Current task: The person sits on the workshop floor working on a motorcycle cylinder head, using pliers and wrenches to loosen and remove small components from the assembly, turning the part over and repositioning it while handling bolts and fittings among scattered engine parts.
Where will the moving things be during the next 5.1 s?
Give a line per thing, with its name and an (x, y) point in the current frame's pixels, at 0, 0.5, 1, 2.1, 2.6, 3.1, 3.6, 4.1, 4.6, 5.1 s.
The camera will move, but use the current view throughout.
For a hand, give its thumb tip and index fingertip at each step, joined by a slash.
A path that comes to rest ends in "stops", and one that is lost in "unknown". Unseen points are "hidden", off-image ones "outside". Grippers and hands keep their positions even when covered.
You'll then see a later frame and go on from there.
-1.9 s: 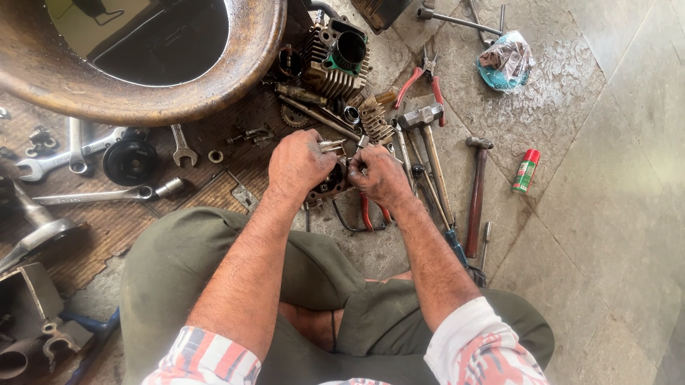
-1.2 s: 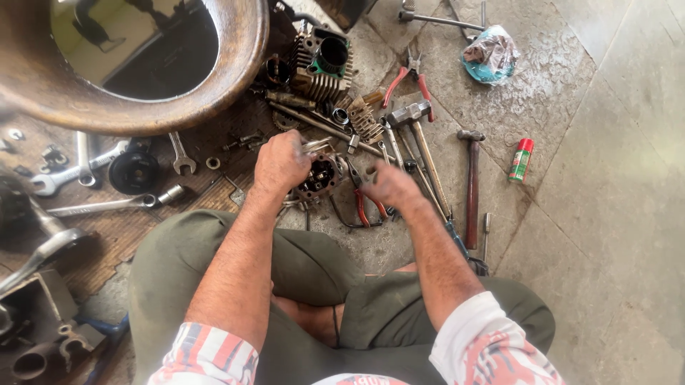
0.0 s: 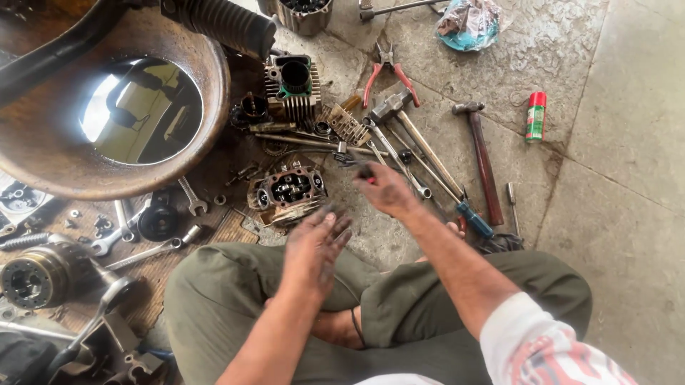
motorcycle cylinder head: (288, 192) (297, 193) (300, 193) (302, 194) (302, 193) (306, 194) (308, 195) stops
red-handled needle-nose pliers: (366, 175) (337, 182) (343, 179) (345, 184) (355, 169) (352, 210) (347, 206) (339, 213) (355, 193) (323, 131)
left hand: (317, 209)/(318, 208) (274, 165)/(268, 155) (277, 166)/(271, 159) (280, 168)/(274, 160) (291, 172)/(281, 162) (294, 172)/(284, 164) (296, 174)/(286, 166) stops
right hand: (359, 185)/(359, 182) (327, 186)/(328, 181) (332, 188)/(333, 181) (338, 193)/(334, 187) (360, 180)/(344, 170) (378, 228)/(367, 189) (377, 223)/(365, 182) (375, 233)/(362, 189) (389, 196)/(362, 175) (355, 131)/(327, 135)

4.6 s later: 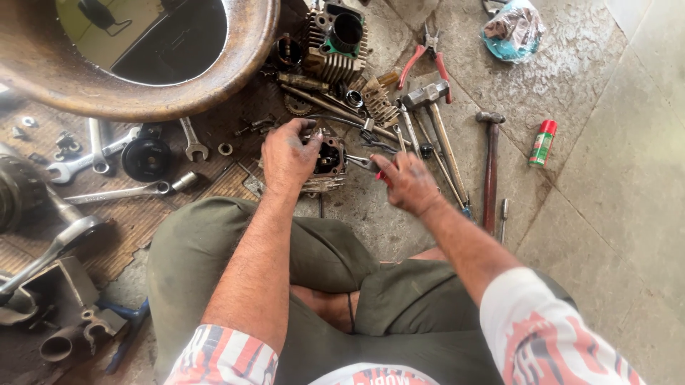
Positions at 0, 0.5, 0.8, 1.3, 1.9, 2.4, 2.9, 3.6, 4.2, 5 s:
red-handled needle-nose pliers: (378, 171) (385, 98) (389, 171) (372, 189) (366, 190) (382, 177) (381, 97) (378, 186) (383, 172) (410, 150)
right hand: (395, 181)/(375, 154) (391, 106)/(365, 102) (397, 199)/(394, 151) (380, 222)/(386, 172) (371, 227)/(380, 174) (398, 194)/(380, 158) (402, 93)/(372, 99) (388, 219)/(384, 165) (401, 189)/(381, 155) (421, 171)/(409, 132)

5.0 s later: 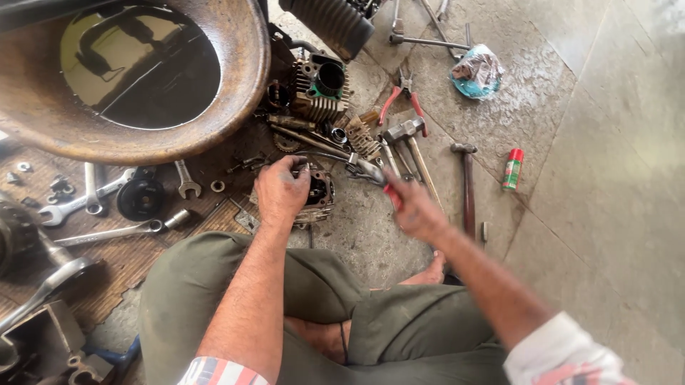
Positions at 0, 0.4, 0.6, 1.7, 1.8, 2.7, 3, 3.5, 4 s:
red-handled needle-nose pliers: (386, 185) (360, 215) (360, 213) (357, 209) (357, 210) (359, 172) (354, 171) (394, 191) (340, 180)
right hand: (398, 204)/(384, 170) (373, 241)/(362, 196) (373, 241)/(362, 196) (374, 233)/(362, 194) (374, 235)/(362, 195) (379, 158)/(353, 158) (365, 149)/(340, 164) (376, 197)/(381, 189) (331, 184)/(342, 188)

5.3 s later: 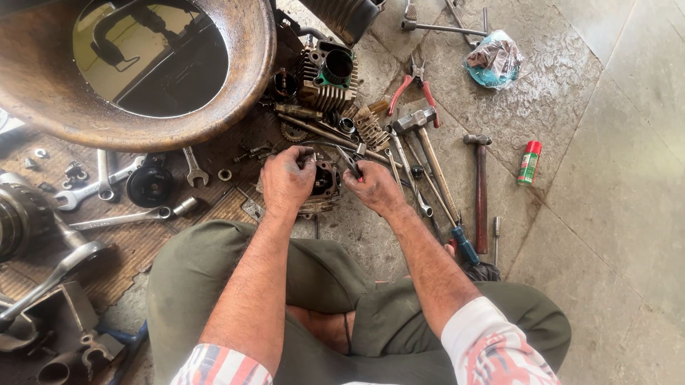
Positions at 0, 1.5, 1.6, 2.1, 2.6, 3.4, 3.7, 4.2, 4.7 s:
red-handled needle-nose pliers: (354, 169) (351, 169) (349, 170) (343, 173) (352, 167) (341, 175) (338, 178) (348, 172) (343, 177)
right hand: (345, 174)/(355, 185) (345, 177)/(352, 184) (342, 179)/(350, 185) (339, 186)/(350, 183) (348, 179)/(352, 182) (338, 187)/(349, 181) (336, 190)/(346, 186) (343, 182)/(350, 188) (338, 188)/(347, 190)

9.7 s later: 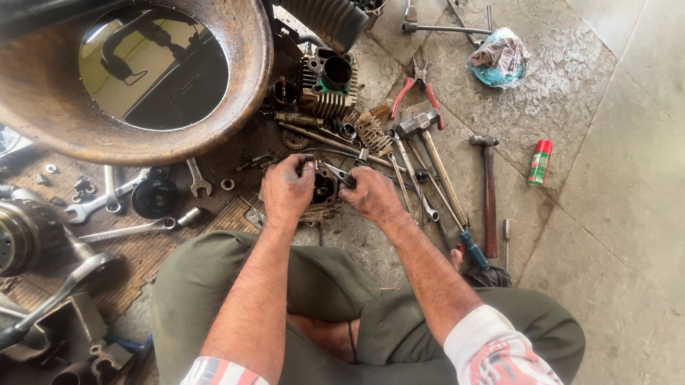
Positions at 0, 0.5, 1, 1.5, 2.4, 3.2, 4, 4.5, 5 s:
left hand: (310, 165)/(307, 159) (309, 165)/(306, 160) (308, 164)/(306, 161) (307, 163)/(306, 161) (302, 159)/(304, 161) stops

